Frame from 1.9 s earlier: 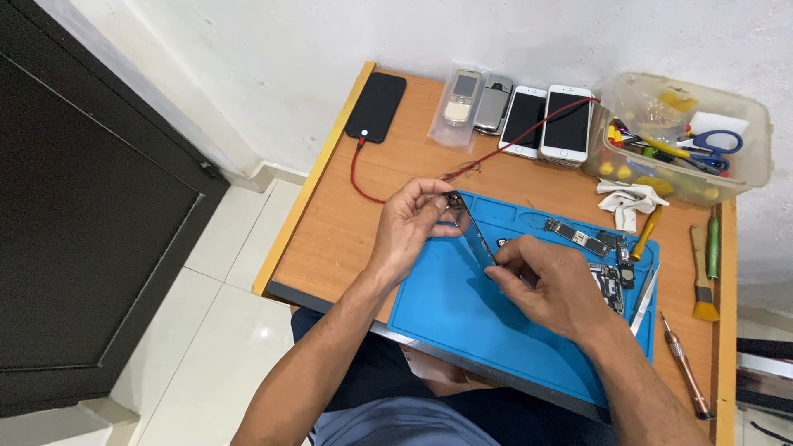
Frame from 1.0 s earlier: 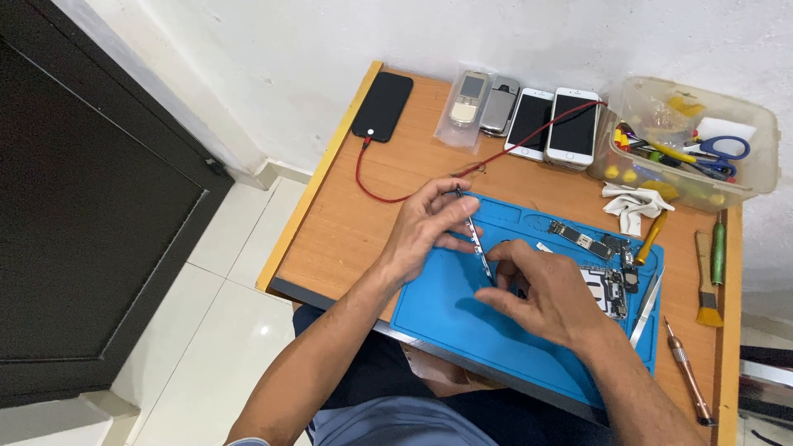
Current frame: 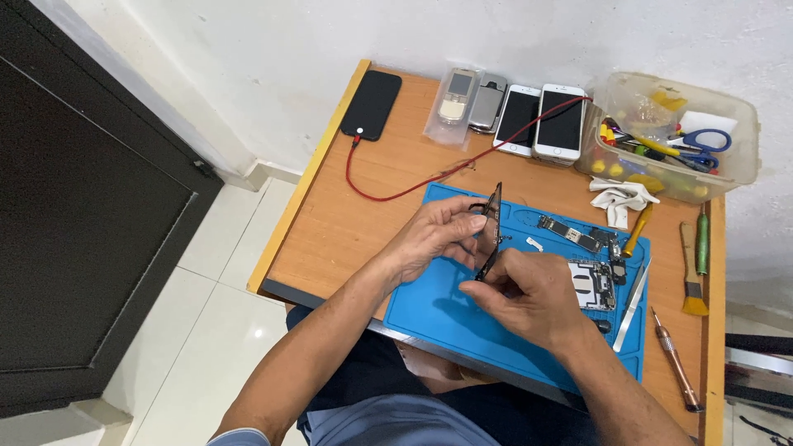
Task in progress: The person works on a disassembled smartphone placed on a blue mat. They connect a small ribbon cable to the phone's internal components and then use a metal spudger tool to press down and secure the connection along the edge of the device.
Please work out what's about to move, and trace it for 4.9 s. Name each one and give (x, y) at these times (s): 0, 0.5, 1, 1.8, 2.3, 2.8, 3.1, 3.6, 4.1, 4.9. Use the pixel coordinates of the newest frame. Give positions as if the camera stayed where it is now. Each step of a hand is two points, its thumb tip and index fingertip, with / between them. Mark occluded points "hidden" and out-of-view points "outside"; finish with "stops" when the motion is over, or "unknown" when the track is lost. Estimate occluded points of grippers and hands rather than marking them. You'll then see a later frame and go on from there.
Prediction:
phone screen assembly with silver backing: (491, 232) (493, 216) (489, 214) (484, 211) (482, 214) (480, 213) (480, 214) (480, 214) (483, 214) (471, 217)
left hand: (486, 220)/(493, 206) (455, 195)/(459, 183) (446, 188)/(452, 174) (442, 186)/(451, 173) (430, 178)/(436, 174) (421, 177)/(437, 174) (418, 176)/(437, 172) (417, 176)/(437, 173) (438, 185)/(440, 170) (460, 198)/(490, 170)
right hand: (462, 280)/(490, 284) (508, 248)/(502, 266) (506, 245)/(504, 268) (503, 247)/(494, 261) (505, 242)/(500, 257) (505, 240)/(503, 260) (504, 240)/(501, 259) (504, 243)/(498, 255) (501, 246)/(494, 249) (494, 253)/(482, 250)

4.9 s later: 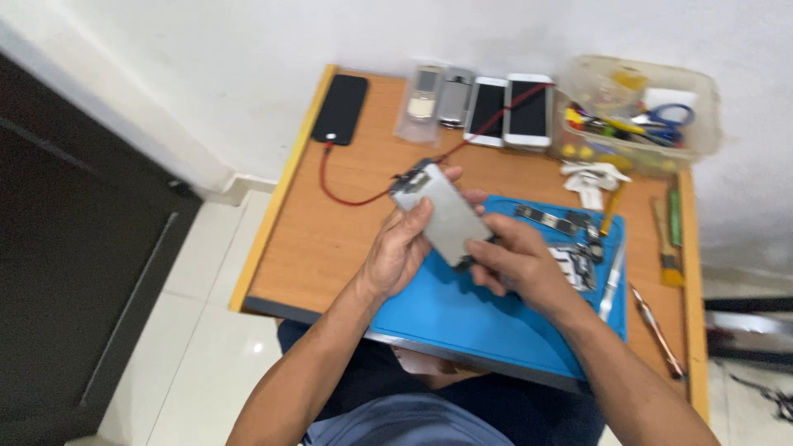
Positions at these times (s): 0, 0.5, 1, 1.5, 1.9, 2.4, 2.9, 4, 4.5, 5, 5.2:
phone screen assembly with silver backing: (444, 214) (420, 213) (423, 216) (429, 220) (426, 220) (432, 221) (431, 221) (431, 223) stops
silver metal tweezers: (613, 279) (613, 279) (605, 286) (623, 260) (505, 283) (486, 283) (468, 294) (481, 287) (484, 287) (520, 287) (534, 286)
left hand: (430, 197)/(459, 166) (375, 173)/(456, 179) (376, 173)/(463, 184) (386, 176)/(463, 183) (381, 176)/(462, 182) (387, 175)/(470, 184) (390, 176)/(467, 189) (393, 177)/(468, 189) (384, 177)/(467, 188) (401, 178)/(472, 191) (446, 208)/(469, 197)
right hand: (470, 248)/(459, 246) (681, 281)/(665, 274) (626, 304)/(601, 278) (603, 267)/(630, 260) (505, 286)/(502, 278) (484, 285)/(475, 276) (453, 295)/(450, 283) (468, 288)/(467, 278) (469, 288)/(470, 275) (509, 284)/(513, 278) (524, 277)/(527, 274)

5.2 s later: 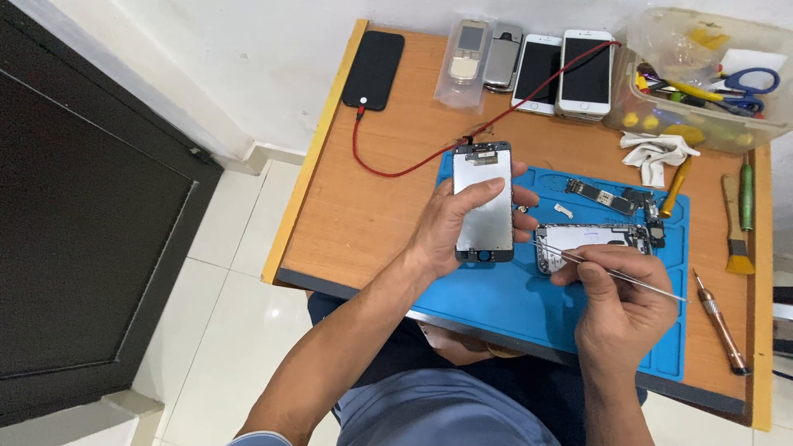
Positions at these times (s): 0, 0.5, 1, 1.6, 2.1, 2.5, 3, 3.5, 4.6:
silver metal tweezers: (607, 270) (599, 276) (594, 276) (603, 280) (597, 280) (585, 303) (568, 289) (567, 289) (544, 274)
left hand: (502, 180)/(525, 169) (506, 182)/(530, 177) (503, 180)/(524, 175) (491, 167)/(498, 193) (478, 156)/(493, 190) (479, 158)/(485, 200) (484, 159)/(512, 190) (492, 167)/(503, 196) (473, 159)/(496, 151)
right hand: (587, 259)/(590, 256) (568, 264)/(574, 258) (565, 265)/(571, 260) (576, 274)/(584, 263) (583, 279)/(579, 258) (577, 303)/(569, 275) (557, 290)/(550, 264) (556, 288)/(550, 262) (531, 276)/(527, 244)

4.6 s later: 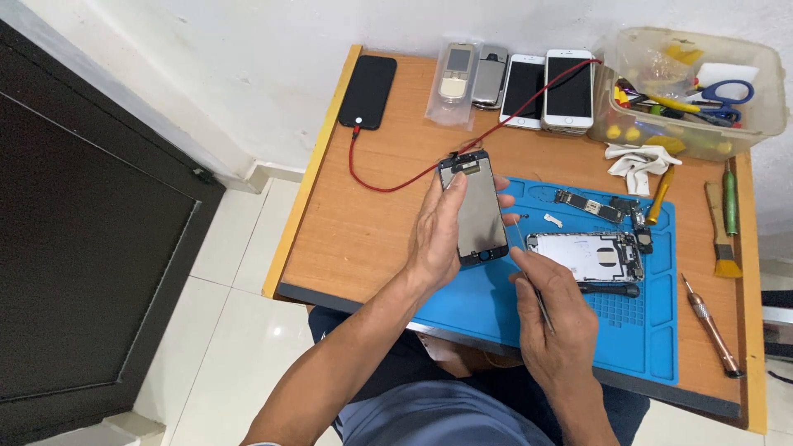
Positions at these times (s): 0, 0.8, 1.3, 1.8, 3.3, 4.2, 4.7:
silver metal tweezers: (534, 282) (529, 281) (526, 279) (526, 279) (560, 290) (553, 290) (549, 293)
left hand: (462, 174)/(485, 166) (463, 174)/(481, 167) (469, 179)/(482, 174) (465, 177)/(485, 178) stops
right hand: (521, 284)/(516, 253) (516, 280)/(511, 250) (513, 279)/(508, 249) (514, 279)/(507, 251) (557, 300)/(546, 272) (549, 300)/(537, 277) (545, 303)/(532, 278)

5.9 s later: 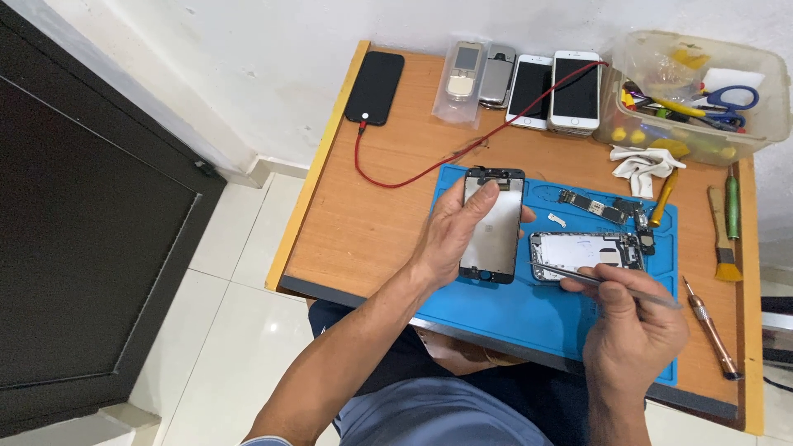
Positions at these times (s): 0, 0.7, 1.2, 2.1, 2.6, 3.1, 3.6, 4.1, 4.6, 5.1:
phone screen assembly with silver backing: (492, 225) (499, 235) (501, 237) (505, 241) (506, 241) (506, 241) (504, 238) (502, 234) stops
left hand: (496, 182)/(497, 194) (509, 193)/(514, 211) (512, 195)/(516, 210) (517, 204)/(527, 210) (522, 209)/(521, 216) (520, 207)/(520, 216) (518, 204)/(526, 207) (515, 199)/(521, 206) (513, 199)/(519, 202) (508, 192)/(517, 200)
right hand: (608, 278)/(601, 270) (617, 275)/(605, 267) (614, 273)/(601, 267) (609, 270)/(598, 265) (606, 268)/(594, 264) (612, 270)/(602, 264) (613, 271)/(603, 266) (603, 275)/(595, 267) (595, 279)/(586, 269) (583, 274)/(572, 258)

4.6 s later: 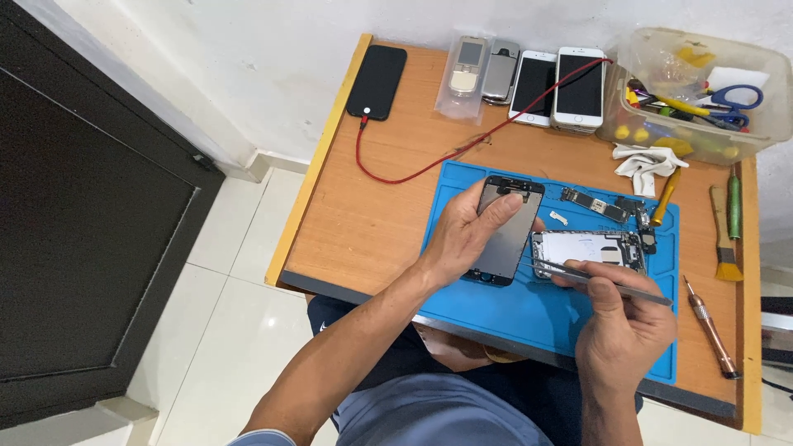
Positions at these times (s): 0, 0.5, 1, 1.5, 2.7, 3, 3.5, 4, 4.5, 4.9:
right hand: (596, 277)/(586, 267) (583, 271)/(573, 255) (576, 274)/(570, 262) (567, 276)/(561, 264) (572, 277)/(568, 265) (567, 277)/(563, 267) (564, 277)/(561, 267) (580, 272)/(578, 264) stops

